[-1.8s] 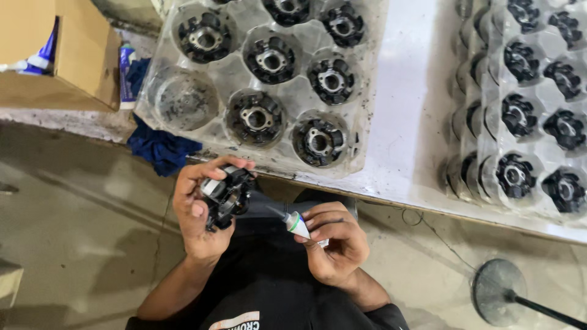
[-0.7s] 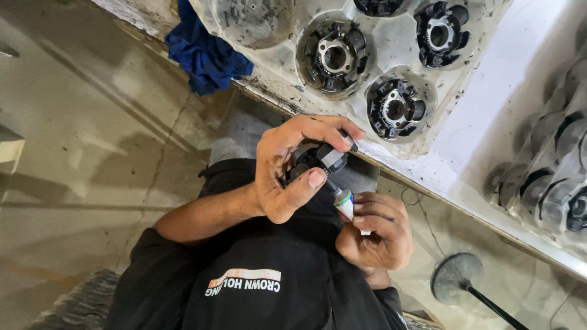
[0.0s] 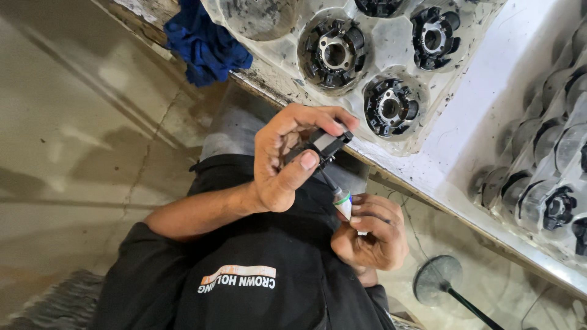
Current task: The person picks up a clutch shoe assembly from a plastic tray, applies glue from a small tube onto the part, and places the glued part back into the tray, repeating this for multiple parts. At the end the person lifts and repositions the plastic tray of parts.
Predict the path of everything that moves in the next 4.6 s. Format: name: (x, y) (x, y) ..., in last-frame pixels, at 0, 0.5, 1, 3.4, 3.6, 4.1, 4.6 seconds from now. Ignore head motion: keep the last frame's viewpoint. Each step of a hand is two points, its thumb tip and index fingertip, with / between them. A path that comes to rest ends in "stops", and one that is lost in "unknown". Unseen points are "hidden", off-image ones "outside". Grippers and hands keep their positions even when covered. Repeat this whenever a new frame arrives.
small white glue tube: (343, 204) (351, 207) (345, 209) (337, 205) (341, 211) (328, 233) (325, 233)
black round clutch assembly: (318, 150) (311, 150) (309, 156) hidden (227, 16) stops
black round clutch assembly: hidden hidden hidden hidden (300, 129) (328, 181) (319, 187)
left hand: (313, 156)/(330, 133) (281, 132)/(313, 113) (285, 133)/(314, 124) unknown
right hand: (353, 205)/(360, 217) (354, 204)/(370, 225) (345, 208)/(362, 225) (333, 209)/(351, 222) (333, 213)/(353, 231) (329, 236)/(343, 246) (329, 236)/(340, 247)

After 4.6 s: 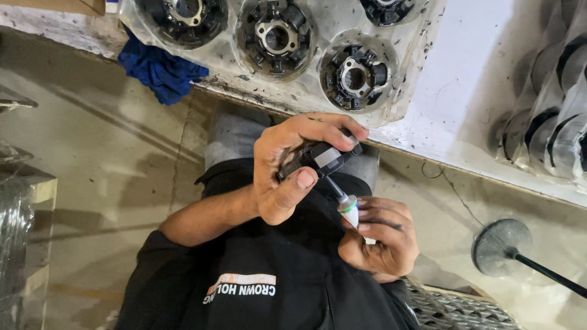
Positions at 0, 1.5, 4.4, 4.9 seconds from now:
small white glue tube: (349, 211) (363, 222) (352, 164) (357, 163)
left hand: (311, 175)/(341, 145) (281, 148)/(316, 132) unknown
right hand: (356, 213)/(369, 223) (359, 220)/(382, 235) (369, 172)/(373, 164) (366, 178)/(374, 158)

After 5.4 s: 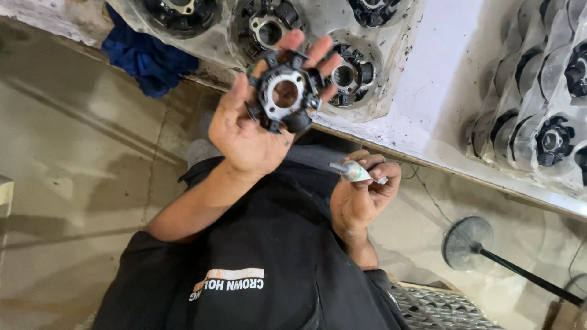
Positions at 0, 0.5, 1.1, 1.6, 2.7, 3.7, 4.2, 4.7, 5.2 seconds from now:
small white glue tube: (358, 172) (357, 192) (343, 206) (344, 204) (347, 202) (363, 203) (367, 182) (359, 155) (348, 159)
black round clutch assembly: (285, 93) (299, 137) (303, 155) (309, 155) (306, 147) (299, 144) (296, 63) outside outside
left hand: (238, 77)/(299, 39) (277, 158)/(317, 108) (288, 181)/(327, 131) (293, 179)/(331, 132) (267, 124)/(307, 116) (260, 111)/(303, 107) unknown
right hand: (362, 177)/(373, 174) (352, 190)/(375, 199) (345, 199)/(360, 214) (346, 200)/(356, 217) (346, 197)/(363, 215) (364, 204)/(390, 217) (370, 185)/(393, 195) (356, 158)/(381, 166) (346, 163)/(371, 171)

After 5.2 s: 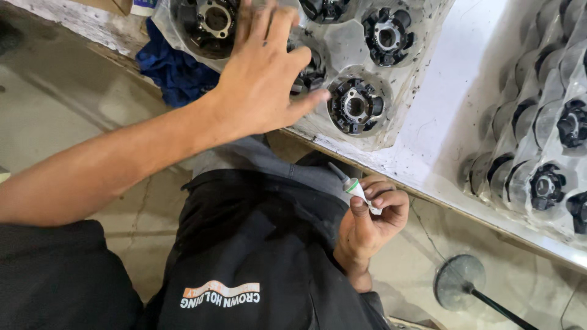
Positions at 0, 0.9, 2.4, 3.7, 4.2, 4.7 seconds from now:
small white glue tube: (356, 191) (348, 215) (347, 220) (355, 222) (377, 228) (368, 222)
black round clutch assembly: (305, 70) (305, 157) (310, 164) (311, 167) (304, 154) (299, 75)
left hand: (327, 101)/(300, 61) (307, 175)/(328, 135) (283, 144)/(317, 131) (288, 148)/(324, 134) (271, 124)/(311, 117) (286, 54)/(294, 48)
right hand: (354, 195)/(377, 204) (349, 216)/(364, 237) (348, 215)/(364, 240) (356, 213)/(374, 237) (371, 228)/(395, 242) (367, 223)/(388, 237)

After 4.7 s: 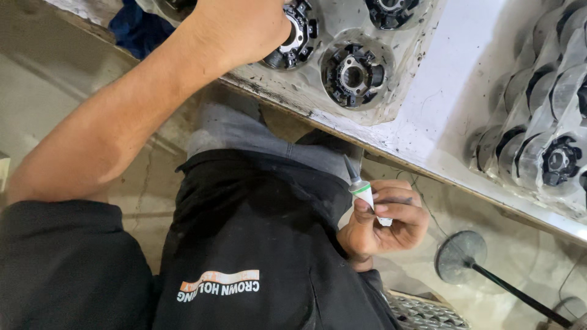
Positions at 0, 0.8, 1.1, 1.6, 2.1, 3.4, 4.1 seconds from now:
small white glue tube: (364, 194) (404, 202) (383, 199) (362, 179) (349, 185) (343, 195) (361, 190)
black round clutch assembly: (290, 34) (278, 20) stops
black round clutch assembly: (353, 75) (359, 109) (339, 114) (333, 116) (322, 124) (316, 133) (301, 125)
left hand: (276, 12)/(284, 5) (357, 148)/(347, 108) (331, 168)/(315, 69) (300, 134)/(331, 67) (298, 131)/(342, 104) (307, 130)/(339, 115) (270, 106)/(305, 89)
right hand: (363, 195)/(385, 209) (392, 200)/(412, 220) (382, 192)/(402, 214) (349, 180)/(377, 186) (343, 179)/(363, 196) (349, 194)/(357, 205) (343, 180)/(370, 205)

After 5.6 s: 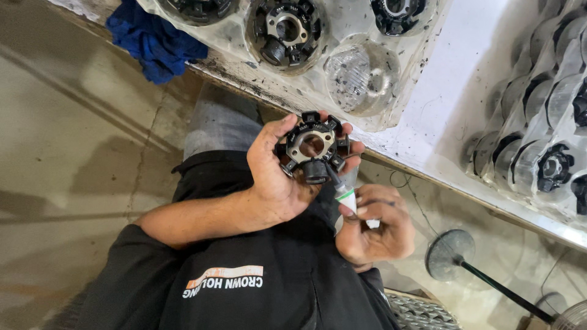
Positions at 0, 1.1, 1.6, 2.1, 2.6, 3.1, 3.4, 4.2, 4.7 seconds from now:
small white glue tube: (348, 199) (388, 203) (388, 189) (344, 201) (348, 199) (349, 196) (349, 197) (372, 208) (351, 205)
black round clutch assembly: (313, 147) (353, 84) stops
black round clutch assembly: (397, 6) hidden (397, 106) (319, 131) (315, 149) (316, 148) (316, 143) (310, 139) (317, 147)
right hand: (345, 192)/(367, 206) (384, 208)/(402, 217) (382, 194)/(403, 191) (344, 199)/(353, 200) (350, 200)/(359, 204) (353, 200)/(359, 205) (354, 198)/(360, 208) (355, 200)/(381, 216) (343, 194)/(358, 215)

